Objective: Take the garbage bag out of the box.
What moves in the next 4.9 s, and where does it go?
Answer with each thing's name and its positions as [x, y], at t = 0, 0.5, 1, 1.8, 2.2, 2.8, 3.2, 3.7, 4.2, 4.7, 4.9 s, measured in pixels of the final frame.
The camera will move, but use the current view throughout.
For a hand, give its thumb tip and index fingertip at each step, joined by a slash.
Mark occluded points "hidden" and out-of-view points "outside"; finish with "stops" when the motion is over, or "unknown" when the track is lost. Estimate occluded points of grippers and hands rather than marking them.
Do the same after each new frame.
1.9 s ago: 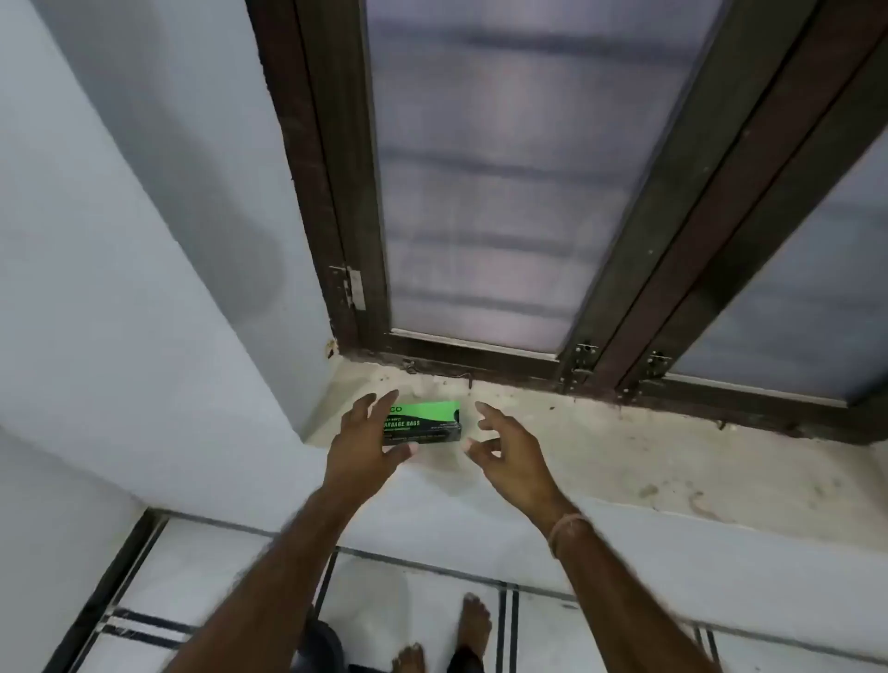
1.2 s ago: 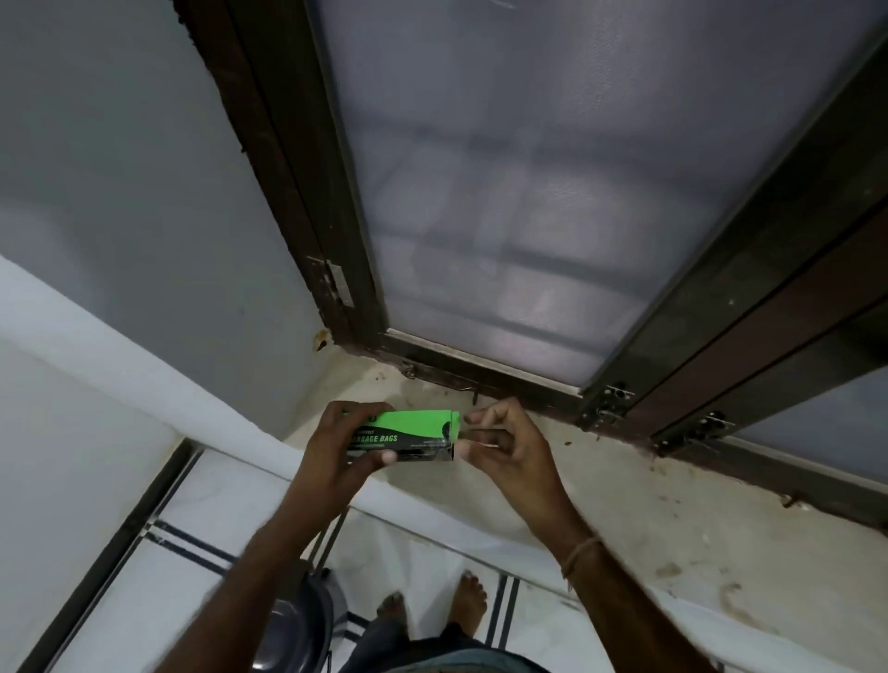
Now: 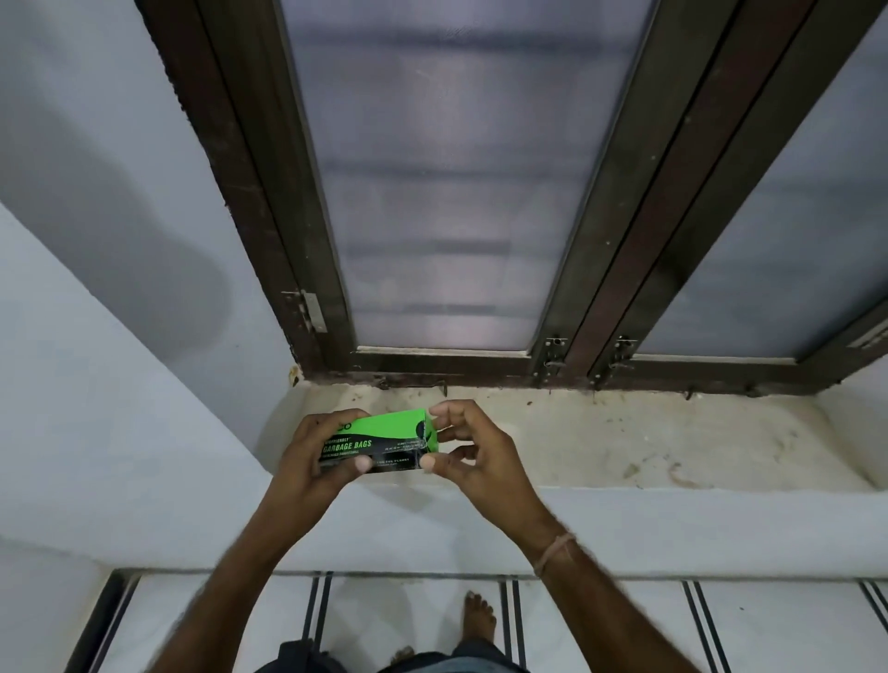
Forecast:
green and black garbage bag box: [375, 440] [379, 442] [374, 430] [371, 409] [382, 390] [382, 393] [356, 404] [348, 401] [352, 391] [374, 400] [378, 405]
roll of black garbage bags: hidden hidden hidden hidden hidden hidden hidden [402, 403] [408, 388] [444, 387] [479, 383]
left hand: [367, 461]/[366, 418] [374, 461]/[372, 419] [366, 448]/[360, 409] [363, 425]/[365, 383] [375, 405]/[385, 361] [382, 404]/[388, 364] [345, 414]/[360, 378] [332, 409]/[352, 379] [338, 402]/[351, 369] [368, 412]/[370, 379] [376, 417]/[369, 392]
right hand: [421, 457]/[434, 416] [420, 462]/[435, 431] [427, 440]/[433, 429] [424, 428]/[429, 406] [442, 402]/[431, 392] [433, 416]/[430, 406] [423, 406]/[420, 402] [412, 403]/[410, 389] [426, 389]/[424, 386] [459, 379]/[458, 369] [500, 379]/[500, 374]

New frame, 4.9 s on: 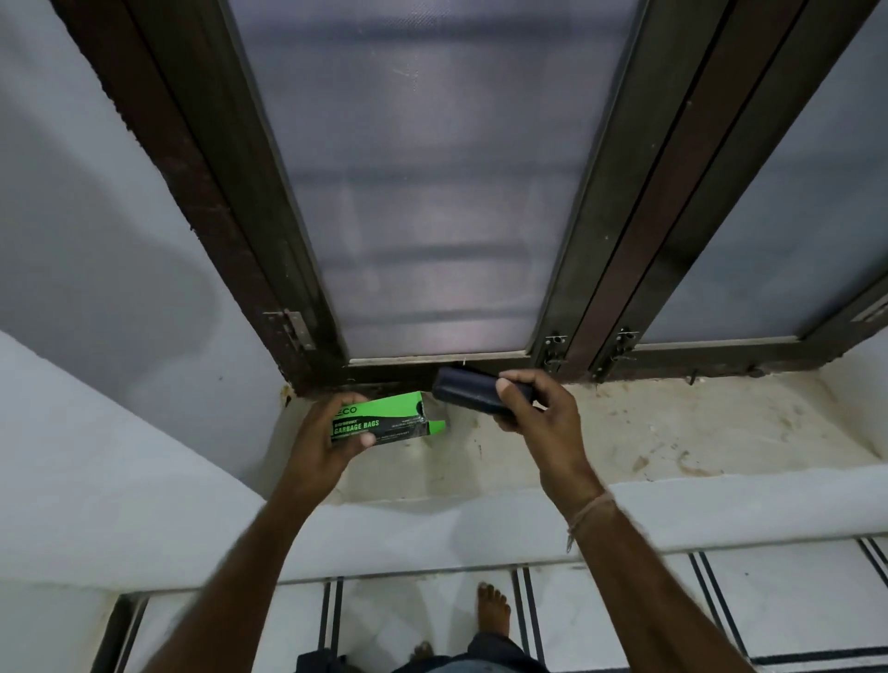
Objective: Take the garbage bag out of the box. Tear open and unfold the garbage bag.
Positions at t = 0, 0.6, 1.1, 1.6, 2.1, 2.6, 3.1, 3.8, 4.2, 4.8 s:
roll of black garbage bags: [481, 391] [419, 440] [403, 502] [411, 505] [439, 520] [454, 527] [479, 528] stops
black garbage bag: hidden hidden [451, 483] [464, 484] [495, 489] [509, 491] [521, 483] [534, 500] [525, 483] [529, 508]
left hand: [376, 436]/[366, 408] [413, 407]/[422, 394] [419, 449]/[433, 449] [428, 445]/[438, 444] [452, 462]/[459, 457] [468, 473]/[472, 467] [478, 468]/[493, 462] [488, 461]/[496, 459] [475, 457]/[489, 455] [479, 462]/[496, 466]
right hand: [503, 386]/[502, 380] [433, 425]/[439, 431] [489, 408]/[468, 417] [473, 430]/[463, 452] [509, 431]/[486, 447] [520, 431]/[498, 461] [529, 436]/[504, 449] [519, 438]/[498, 469] [517, 445]/[500, 450] [494, 466]/[488, 496]

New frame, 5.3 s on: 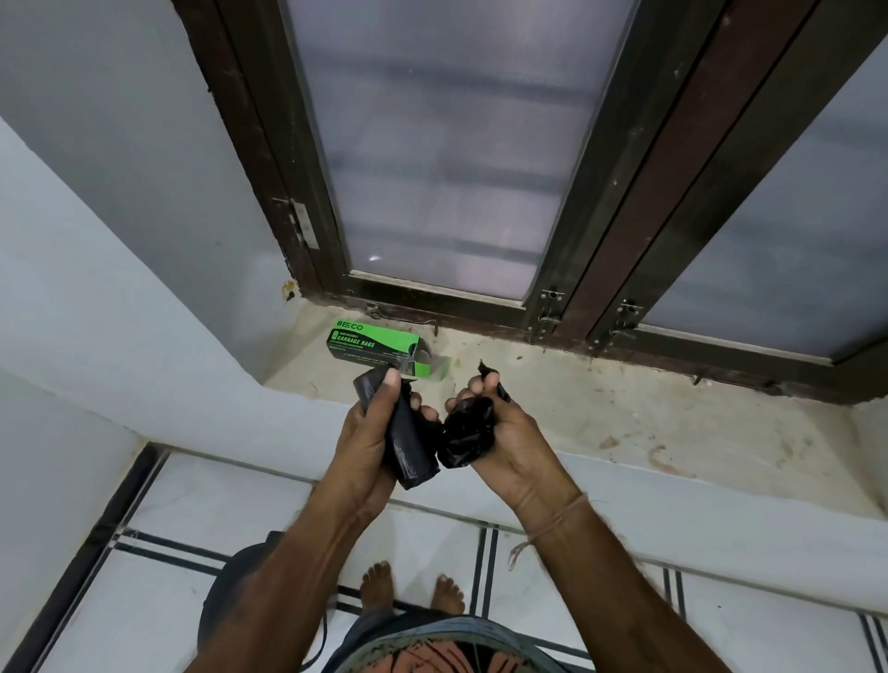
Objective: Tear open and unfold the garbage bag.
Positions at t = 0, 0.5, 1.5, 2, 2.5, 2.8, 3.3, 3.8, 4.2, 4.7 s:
green and black garbage bag box: [375, 344] [375, 344] [376, 345] [353, 329] [376, 344] [372, 338] [364, 341] [363, 343] [360, 346] [365, 354]
roll of black garbage bags: [400, 427] [383, 426] [460, 348] [430, 355] [428, 351] [420, 333] hidden hidden hidden hidden
black garbage bag: [468, 427] [485, 432] [477, 411] [461, 408] [449, 401] [442, 382] [434, 371] [453, 384] [447, 368] [447, 368]
left hand: [400, 373]/[410, 390] [358, 372]/[389, 389] [396, 367]/[396, 326] [372, 352]/[370, 314] [373, 362]/[375, 325] [365, 360]/[363, 326] [361, 362]/[361, 325] [359, 366]/[360, 329] [356, 368]/[360, 331] [358, 374]/[365, 337]
right hand: [482, 370]/[471, 392] [483, 359]/[478, 420] [475, 353]/[474, 343] [446, 357]/[443, 339] [431, 347]/[430, 334] [428, 341]/[429, 335] [409, 355]/[414, 333] [434, 344]/[450, 335] [414, 353]/[417, 338] [423, 365]/[416, 358]

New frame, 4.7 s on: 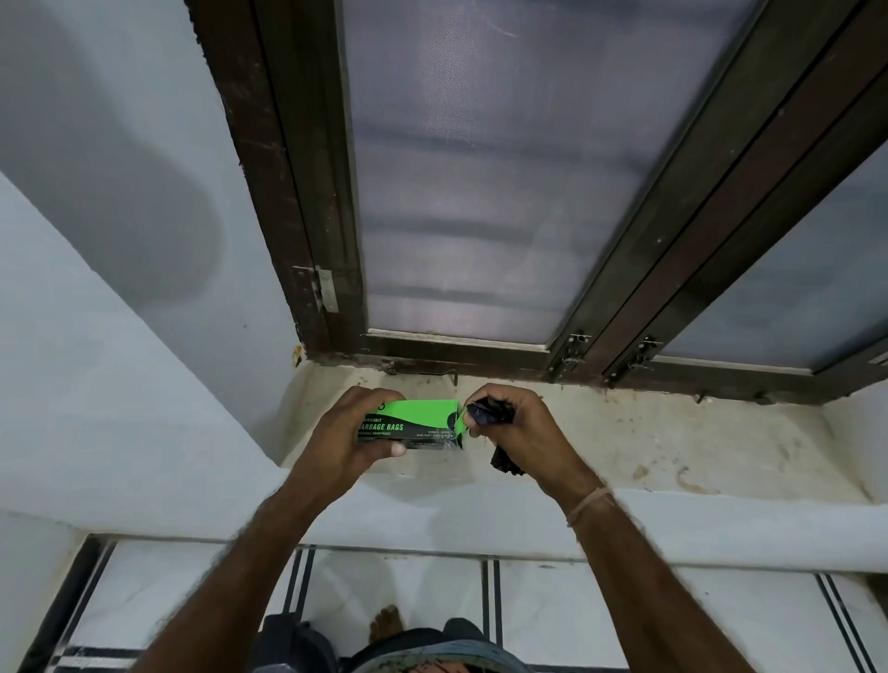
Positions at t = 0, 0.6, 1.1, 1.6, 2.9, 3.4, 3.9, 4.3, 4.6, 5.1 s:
black garbage bag: [499, 427] [482, 447] [475, 456] [442, 497] outside outside outside outside outside outside
left hand: [405, 446]/[403, 403] [401, 437]/[393, 398] [397, 447]/[385, 392] [440, 456]/[441, 449] outside outside outside outside outside outside
right hand: [471, 427]/[467, 421] [455, 433]/[454, 408] [450, 439]/[453, 421] [452, 434]/[411, 455] outside outside outside outside outside outside

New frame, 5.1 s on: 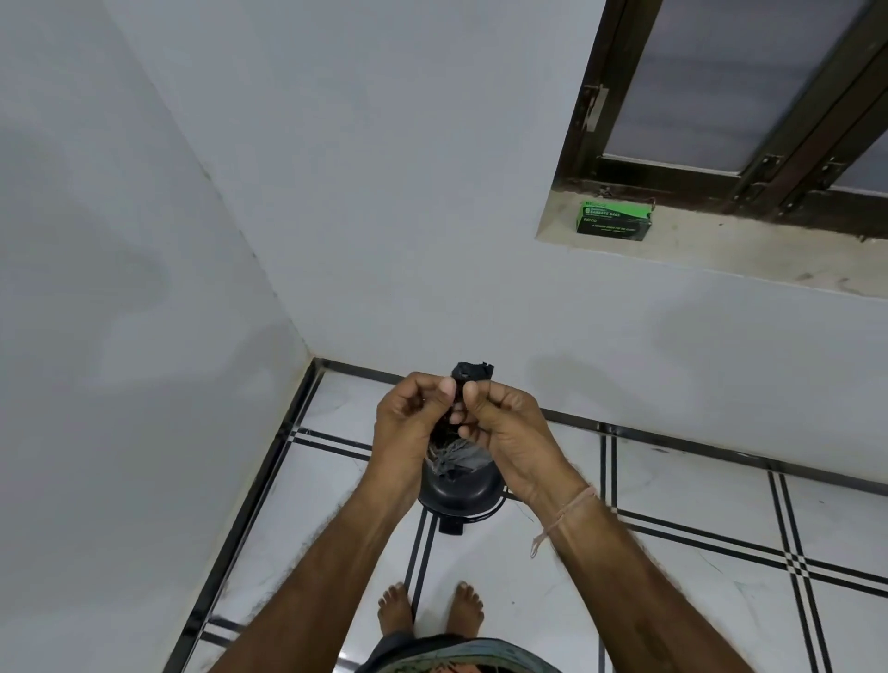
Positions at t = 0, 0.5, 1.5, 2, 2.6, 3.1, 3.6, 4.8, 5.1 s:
black garbage bag: [454, 433] [449, 444] [482, 446] [486, 420] [472, 392] [463, 410] [462, 412] [458, 445] [448, 443]
left hand: [454, 383]/[459, 391] [445, 381]/[450, 387] [419, 402]/[456, 427] [481, 399]/[486, 420] [442, 380]/[464, 384] [395, 398]/[414, 393] [419, 401]/[437, 401] [362, 398]/[396, 417] [358, 409]/[372, 409]
right hand: [462, 386]/[448, 395] [456, 385]/[453, 387] [536, 367]/[524, 384] [506, 349]/[503, 360] [504, 371]/[479, 388] [516, 370]/[490, 390] [533, 376]/[514, 368] [532, 424]/[519, 423] [533, 427]/[518, 436]

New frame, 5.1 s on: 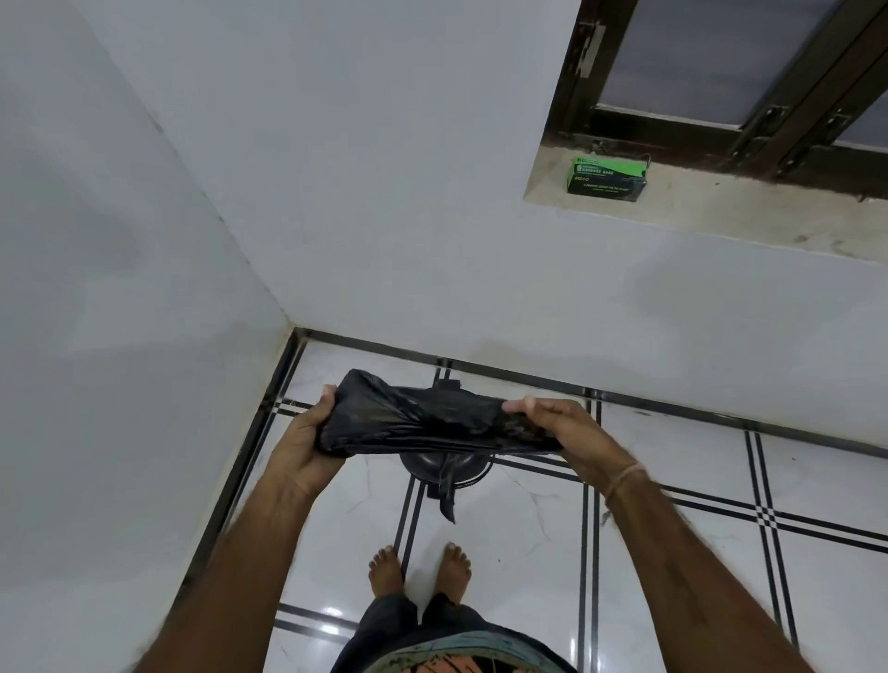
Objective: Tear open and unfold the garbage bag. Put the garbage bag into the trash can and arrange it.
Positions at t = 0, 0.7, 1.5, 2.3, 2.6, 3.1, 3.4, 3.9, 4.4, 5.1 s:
black garbage bag: [433, 420] [433, 304] [410, 394] [366, 378] [383, 397] [424, 442] [435, 433] [440, 431] [447, 418] [449, 428]
left hand: [336, 387]/[351, 388] [378, 304]/[404, 307] [348, 357]/[354, 344] [314, 348]/[319, 324] [343, 383]/[339, 362] [403, 432]/[398, 417] [412, 426]/[410, 415] [404, 406]/[409, 407] [410, 389]/[412, 405] [399, 437]/[407, 438]
right hand: [521, 402]/[505, 411] [486, 304]/[475, 291] [469, 337]/[455, 356] [424, 323]/[408, 330] [442, 351]/[431, 355] [467, 410]/[448, 419] [487, 407]/[466, 406] [484, 405]/[472, 411] [496, 390]/[478, 407] [502, 430]/[490, 437]

